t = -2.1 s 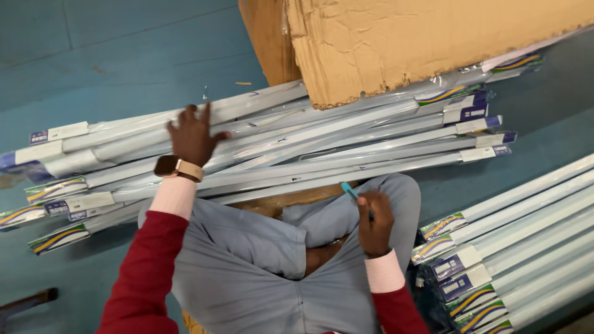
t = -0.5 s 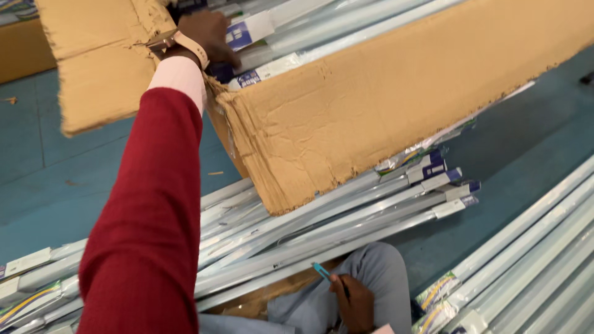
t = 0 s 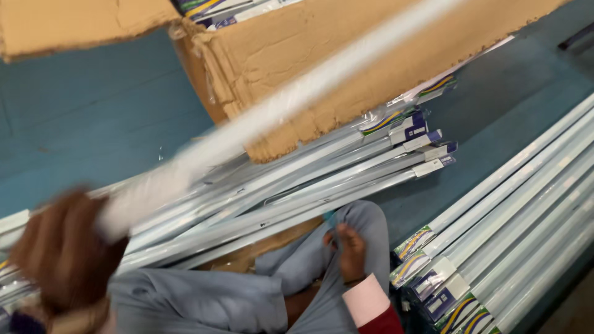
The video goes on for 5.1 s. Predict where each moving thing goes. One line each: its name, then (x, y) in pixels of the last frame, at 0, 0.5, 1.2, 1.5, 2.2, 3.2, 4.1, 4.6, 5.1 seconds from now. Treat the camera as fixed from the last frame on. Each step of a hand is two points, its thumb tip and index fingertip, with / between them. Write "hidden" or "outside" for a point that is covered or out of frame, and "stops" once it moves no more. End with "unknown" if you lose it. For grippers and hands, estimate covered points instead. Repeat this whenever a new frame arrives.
teal utility knife: (333, 227) (336, 244) (357, 244) (354, 242) (333, 210) stops
plastic-wrapped white tube light: (311, 85) (299, 169) (287, 258) (287, 255) (275, 258) (278, 262) stops
right hand: (344, 227)/(333, 236) (346, 239)/(326, 229) (355, 235)/(353, 233) (351, 234)/(348, 235) (335, 211)/(337, 207) (334, 213)/(335, 210) stops

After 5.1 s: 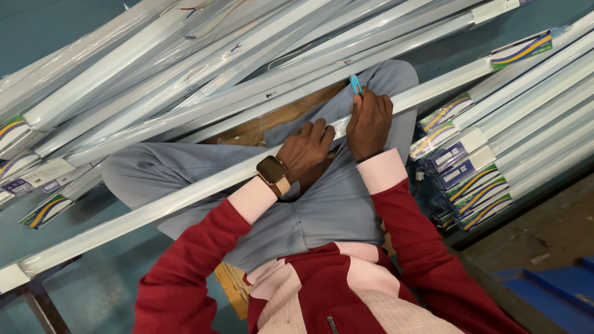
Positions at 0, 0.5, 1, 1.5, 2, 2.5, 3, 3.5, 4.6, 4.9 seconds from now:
left hand: (331, 153)/(329, 128) (331, 151)/(328, 127) (329, 147)/(327, 134) (329, 128)/(324, 123) (324, 122)/(323, 118) (333, 153)/(331, 132) (330, 136)/(326, 122) (329, 136)/(327, 135) (329, 154)/(328, 147) (284, 168)/(269, 140)

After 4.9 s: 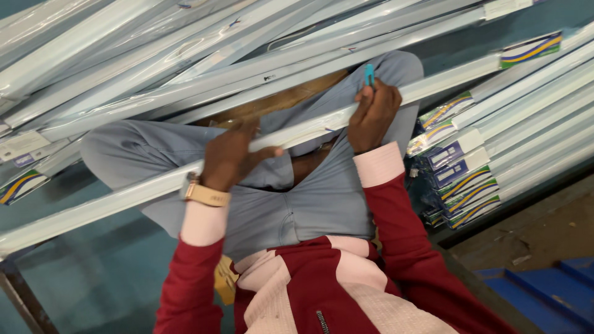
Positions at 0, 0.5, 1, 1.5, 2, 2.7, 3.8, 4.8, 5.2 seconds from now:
teal utility knife: (369, 80) (391, 85) (325, 165) (304, 159) (323, 155) (334, 153) (325, 132) (322, 138) (330, 134)
left hand: (281, 154)/(267, 123) (279, 159)/(262, 134) (289, 159)/(267, 142) stops
right hand: (366, 87)/(367, 80) (389, 89)/(386, 87) (323, 166)/(323, 149) (301, 159)/(302, 143) (318, 158)/(319, 139) (326, 153)/(326, 136) (332, 132)/(322, 127) (329, 136)/(320, 131) (337, 132)/(330, 126)

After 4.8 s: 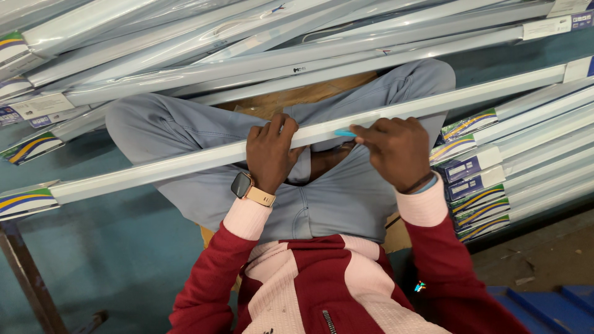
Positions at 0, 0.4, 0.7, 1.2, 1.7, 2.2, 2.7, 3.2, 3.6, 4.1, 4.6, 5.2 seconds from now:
teal utility knife: (353, 135) (361, 132) (369, 113) (349, 86) (349, 82) (360, 82) (417, 139) (387, 136) (373, 135) (366, 141) (363, 141) (371, 142)
plastic-wrapped white tube light: (312, 135) (312, 134) (311, 134) (314, 135) (307, 135) (307, 139) (315, 150) (314, 137) outside outside stops
left hand: (304, 145)/(293, 128) (306, 145)/(293, 128) (325, 149)/(317, 120) (341, 147)/(333, 126) (333, 124)/(334, 121) (295, 149)/(285, 117) (297, 158)/(293, 149) (303, 157)/(295, 131) (225, 43)/outside outside unknown
right hand: (360, 133)/(351, 128) (368, 130)/(362, 124) (371, 117)/(372, 106) (354, 86)/(356, 82) (353, 82)/(356, 79) (365, 85)/(367, 79) (408, 144)/(410, 131) (385, 143)/(387, 127) (373, 144)/(374, 127) (364, 145)/(364, 132) (366, 144)/(364, 135) (371, 142)/(368, 136)

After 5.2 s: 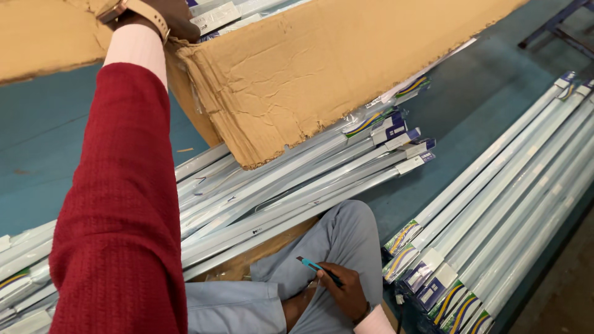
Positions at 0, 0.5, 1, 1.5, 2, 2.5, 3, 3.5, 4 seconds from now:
teal utility knife: (320, 271) (318, 263) (360, 246) (347, 263) (347, 262) (335, 313) (332, 301) (328, 315) (313, 310)
plastic-wrapped white tube light: (255, 6) (287, 41) (321, 238) (335, 235) (316, 248) (299, 280) (306, 289) (306, 275) (304, 273)
left hand: (194, 33)/(183, 20) (181, 160)/(141, 126) outside (303, 283)/(291, 261) (286, 285)/(277, 266) (256, 328)/(243, 305) (289, 313)/(276, 296) (293, 286)/(295, 272) (293, 285)/(297, 273)
right hand: (320, 271)/(317, 266) (319, 266)/(316, 261) (365, 230)/(356, 232) (352, 244)/(346, 246) (350, 247)/(340, 246) (334, 304)/(323, 293) (315, 287)/(324, 293) (311, 298)/(313, 284) (300, 294)/(301, 286)

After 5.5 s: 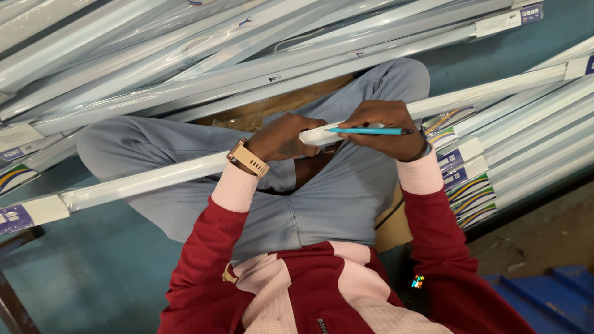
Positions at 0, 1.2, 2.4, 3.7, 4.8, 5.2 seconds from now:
teal utility knife: (369, 131) (405, 127) (394, 106) (407, 131) (413, 140) (407, 138)
plastic-wrapped white tube light: (334, 133) (335, 131) (341, 133) (341, 140) (276, 56) (269, 33)
left hand: (315, 153)/(333, 131) (318, 154)/(332, 136) (340, 147)/(344, 127) (287, 165)/(283, 149) (227, 108)/(210, 90) (225, 76)/(195, 49)
right hand: (344, 139)/(341, 125) (371, 134)/(372, 121) (374, 94)/(375, 87) (393, 101)/(390, 108) (401, 123)/(414, 112) (395, 121)/(404, 109)

